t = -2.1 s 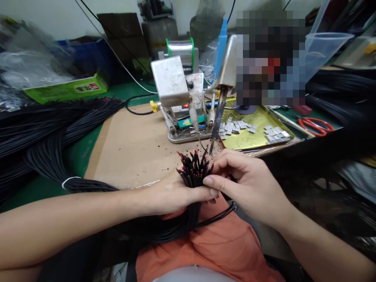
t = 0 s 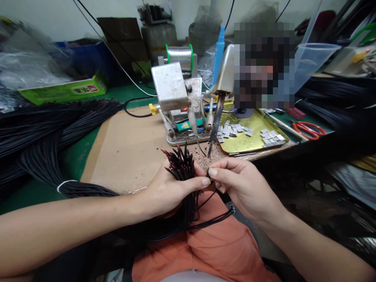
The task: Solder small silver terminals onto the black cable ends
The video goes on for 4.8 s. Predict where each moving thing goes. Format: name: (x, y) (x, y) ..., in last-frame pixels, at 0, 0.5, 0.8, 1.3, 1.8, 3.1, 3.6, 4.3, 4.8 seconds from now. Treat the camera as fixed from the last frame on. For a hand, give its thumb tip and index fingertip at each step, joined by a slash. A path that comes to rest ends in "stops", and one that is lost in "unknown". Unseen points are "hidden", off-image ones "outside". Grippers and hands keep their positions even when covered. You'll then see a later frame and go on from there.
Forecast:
bundle of black cables: (188, 208) (188, 207) (187, 206) (187, 199) (185, 198) (186, 199) (186, 199) (186, 200) (192, 207)
small silver terminal: hidden (230, 130) (230, 131) (211, 158) (211, 156) (210, 159) (210, 160) (210, 161) (219, 166)
left hand: (214, 180)/(210, 183) (213, 178)/(208, 178) (213, 178)/(208, 175) (204, 165)/(205, 161) (203, 164)/(203, 159) (205, 167)/(205, 161) (205, 167)/(206, 161) (206, 168)/(206, 161) (215, 178)/(210, 170)
right hand: (210, 171)/(210, 173) (230, 134)/(224, 130) (232, 131)/(228, 133) (212, 158)/(211, 152) (212, 157)/(216, 152) (212, 161)/(216, 157) (212, 162)/(217, 158) (212, 163)/(217, 159) (216, 171)/(218, 162)

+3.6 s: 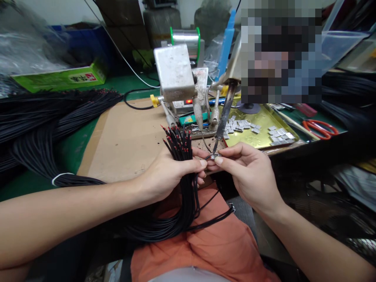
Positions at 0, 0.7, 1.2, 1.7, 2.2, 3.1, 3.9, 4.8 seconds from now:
bundle of black cables: (188, 197) (188, 198) (195, 206) (193, 214) (193, 221) (186, 215) (185, 214) (185, 203)
small silver terminal: (214, 157) (215, 158) (225, 164) (258, 184) hidden hidden hidden hidden
small silver terminal: hidden hidden hidden hidden hidden hidden (231, 136) (240, 126)
left hand: (209, 164)/(210, 158) (210, 165)/(210, 157) (221, 176)/(215, 168) (224, 188)/(221, 182) (232, 206)/(220, 193) (227, 188)/(213, 183) (222, 187)/(218, 177) (213, 170)/(213, 164)
right hand: (217, 159)/(222, 154) (217, 160)/(222, 156) (222, 169)/(224, 159) (246, 173)/(242, 172) (211, 184)/(215, 187) (226, 179)/(220, 178) (236, 137)/(233, 134) (240, 131)/(239, 127)

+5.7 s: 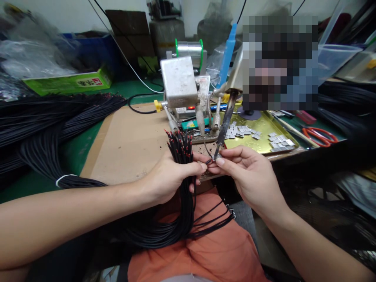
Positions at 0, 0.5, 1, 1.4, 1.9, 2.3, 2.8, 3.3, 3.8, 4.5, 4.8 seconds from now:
bundle of black cables: (187, 202) (187, 203) (187, 203) (187, 203) (187, 204) (187, 204) (187, 204) (189, 210) (195, 226) (193, 216) (192, 216)
small silver terminal: (218, 157) (218, 158) (217, 158) (217, 160) (217, 161) (217, 161) (216, 163) (219, 168) hidden hidden hidden
left hand: (209, 168)/(210, 163) (209, 168)/(210, 163) (211, 168)/(210, 162) (211, 171)/(211, 163) (210, 171)/(211, 163) (211, 171)/(215, 164) (211, 172)/(210, 165) (219, 179)/(214, 173) (229, 210)/(222, 195) (222, 186)/(218, 189) (223, 190)/(218, 190)
right hand: (219, 159)/(222, 154) (219, 159)/(221, 154) (219, 159)/(222, 154) (218, 162)/(223, 157) (218, 164)/(223, 159) (219, 164)/(223, 159) (218, 165)/(223, 161) (220, 169)/(227, 166) (211, 186)/(210, 180) (226, 180)/(222, 180) (220, 178)/(220, 180)

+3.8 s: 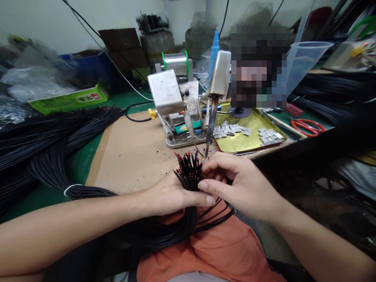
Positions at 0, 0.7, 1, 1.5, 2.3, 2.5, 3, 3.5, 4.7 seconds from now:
bundle of black cables: (189, 219) (188, 211) (187, 211) (185, 211) (185, 212) (185, 213) (184, 212) (182, 209) (182, 198)
small silver terminal: hidden hidden hidden hidden hidden (248, 132) (245, 134) (253, 125) (208, 157)
left hand: (219, 202)/(213, 190) (212, 182)/(210, 185) (213, 186)/(209, 186) (213, 180)/(208, 186) (215, 185)/(209, 185) (217, 190)/(213, 191) (213, 185)/(209, 179) (209, 175)/(208, 172) (203, 165)/(201, 162)
right hand: (202, 182)/(201, 177) (217, 176)/(213, 177) (210, 175)/(210, 177) (220, 171)/(217, 178) (256, 131)/(256, 139) (250, 131)/(248, 129) (248, 135)/(245, 132) (256, 126)/(254, 122) (209, 157)/(212, 152)

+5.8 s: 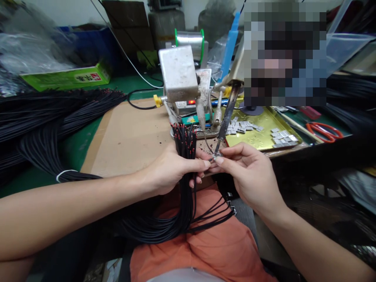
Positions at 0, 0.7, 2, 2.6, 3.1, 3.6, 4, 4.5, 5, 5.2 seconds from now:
bundle of black cables: (186, 197) (187, 197) (189, 205) (194, 217) (192, 208) (190, 212) (188, 211) (189, 215) (188, 213) (185, 208)
small silver terminal: (217, 157) (217, 157) (221, 165) hidden hidden hidden hidden hidden hidden hidden
left hand: (215, 166)/(211, 162) (214, 164)/(210, 160) (223, 173)/(217, 169) (232, 194)/(224, 189) (221, 172)/(217, 182) (228, 184)/(219, 174) (225, 178)/(217, 176) (227, 187)/(217, 188) (224, 193)/(221, 180) (217, 184)/(216, 171)
right hand: (218, 158)/(223, 153) (220, 159)/(225, 154) (216, 170)/(223, 162) (220, 180)/(218, 174) (216, 176)/(226, 183) (225, 165)/(225, 166) (229, 168)/(227, 170) (221, 170)/(219, 173) (261, 131)/(261, 130) (262, 129)/(263, 128)

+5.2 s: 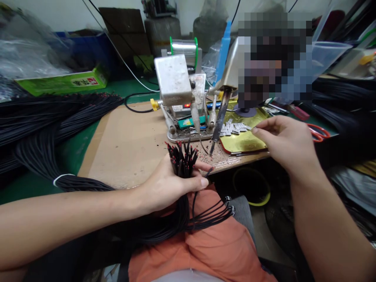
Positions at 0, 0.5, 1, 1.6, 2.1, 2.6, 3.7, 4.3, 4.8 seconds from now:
bundle of black cables: (182, 208) (181, 199) (181, 197) (182, 197) (181, 198) (182, 199) (182, 199) (188, 209) (189, 212)
small silver terminal: (254, 129) (215, 155) (213, 155) (214, 154) (213, 156) (212, 158) (212, 159) (266, 210) hidden
left hand: (212, 184)/(211, 171) (205, 166)/(208, 160) (205, 165)/(205, 159) (205, 165)/(207, 159) (205, 168)/(207, 162) (207, 169)/(208, 161) (206, 171)/(207, 163) (223, 180)/(215, 184) (222, 180)/(221, 189)
right hand: (254, 130)/(255, 129) (214, 156)/(218, 149) (215, 155)/(217, 150) (214, 156)/(217, 150) (214, 157)/(217, 152) (214, 159)/(217, 155) (214, 160)/(218, 156) (238, 183)/(231, 178) (218, 167)/(217, 173)

